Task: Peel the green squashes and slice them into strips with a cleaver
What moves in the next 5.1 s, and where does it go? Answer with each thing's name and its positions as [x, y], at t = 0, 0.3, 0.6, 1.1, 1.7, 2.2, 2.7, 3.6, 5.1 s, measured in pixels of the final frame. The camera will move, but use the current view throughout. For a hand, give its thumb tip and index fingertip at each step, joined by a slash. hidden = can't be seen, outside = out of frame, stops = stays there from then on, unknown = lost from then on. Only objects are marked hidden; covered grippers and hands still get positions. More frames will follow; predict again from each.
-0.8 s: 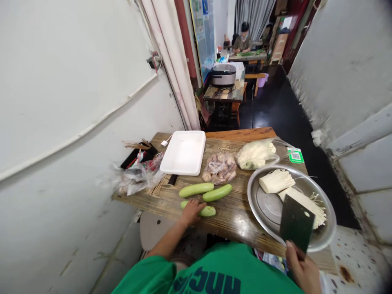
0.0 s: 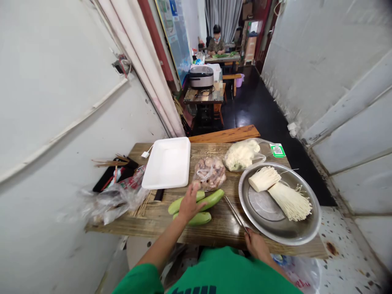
steel cleaver: [235, 213] [235, 215] [237, 215] [236, 215] [236, 216] [236, 218] [239, 217] [238, 220] [247, 205]
clear bag of brown mushrooms: [209, 172] [211, 173] [209, 174] [209, 173] [209, 171] [208, 167] [211, 158] stops
large metal bowl: [279, 203] [279, 203] [279, 203] [279, 203] [279, 203] [279, 203] [279, 203] [277, 203] [293, 192]
left hand: [206, 202]/[199, 184] [212, 177]/[206, 161] [206, 170]/[206, 168] [205, 162]/[206, 162] [206, 157]/[208, 156] [204, 150]/[206, 150] [206, 145]/[209, 145] [246, 189]/[244, 190] [187, 230]/[191, 211]
right hand: [247, 232]/[242, 228] [247, 235]/[243, 230] [247, 235]/[243, 230] [247, 235]/[242, 229] [246, 237]/[242, 232] [247, 238]/[242, 234] [245, 237]/[242, 232] [253, 246]/[250, 229] [258, 226]/[259, 212]

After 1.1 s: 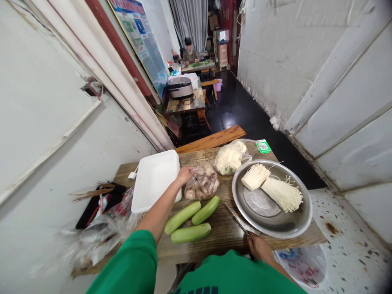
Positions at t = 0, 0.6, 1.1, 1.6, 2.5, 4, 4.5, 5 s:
steel cleaver: [236, 219] [236, 220] [236, 221] [239, 220] [238, 223] [245, 206] stops
green squash: [183, 217] [183, 217] [183, 217] [183, 217] [183, 217] [183, 217] [183, 217] [186, 207]
green squash: [190, 234] [190, 234] [190, 234] [190, 234] [190, 234] [191, 234] [191, 229] [195, 221]
clear bag of brown mushrooms: [202, 181] [202, 180] [200, 175] [201, 166] stops
large metal bowl: [272, 198] [272, 198] [272, 198] [272, 198] [271, 198] [283, 185] stops
left hand: [196, 172]/[197, 171] [196, 166]/[198, 165] [191, 160]/[194, 159] [193, 155]/[196, 154] [240, 190]/[238, 192] [188, 247]/[189, 225] [189, 240]/[189, 226] [197, 232]/[195, 217]
right hand: [249, 237]/[245, 232] [249, 239]/[245, 235] [250, 240]/[245, 237] [248, 239]/[245, 234] [256, 247]/[252, 230] [259, 225]/[257, 210] [258, 224]/[257, 213] [256, 225]/[255, 214]

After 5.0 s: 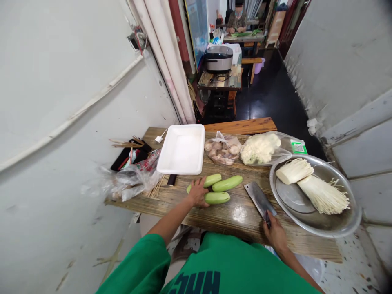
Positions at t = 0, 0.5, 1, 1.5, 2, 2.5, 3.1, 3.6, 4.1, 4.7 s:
steel cleaver: [258, 199] [261, 203] [261, 206] [253, 204] [241, 198] [239, 197] [238, 197] [237, 196] stops
green squash: [205, 182] [212, 178] stops
green squash: [214, 198] [233, 185] [236, 200] [246, 210] [239, 206] [237, 207] [235, 207] [232, 207] [230, 207] [228, 206]
left hand: [208, 207]/[208, 194] [226, 193]/[225, 181] [224, 200]/[227, 191] [230, 213]/[232, 196] [232, 202]/[218, 193] [233, 201]/[219, 192] [233, 202]/[220, 193] stops
right hand: [266, 221]/[267, 211] [267, 226]/[268, 216] [273, 228]/[271, 218] [268, 223]/[262, 218] [260, 214]/[259, 215] [257, 208]/[259, 210] [256, 208]/[258, 210] [254, 207]/[256, 209] [252, 205]/[254, 206] [253, 206]/[254, 206]

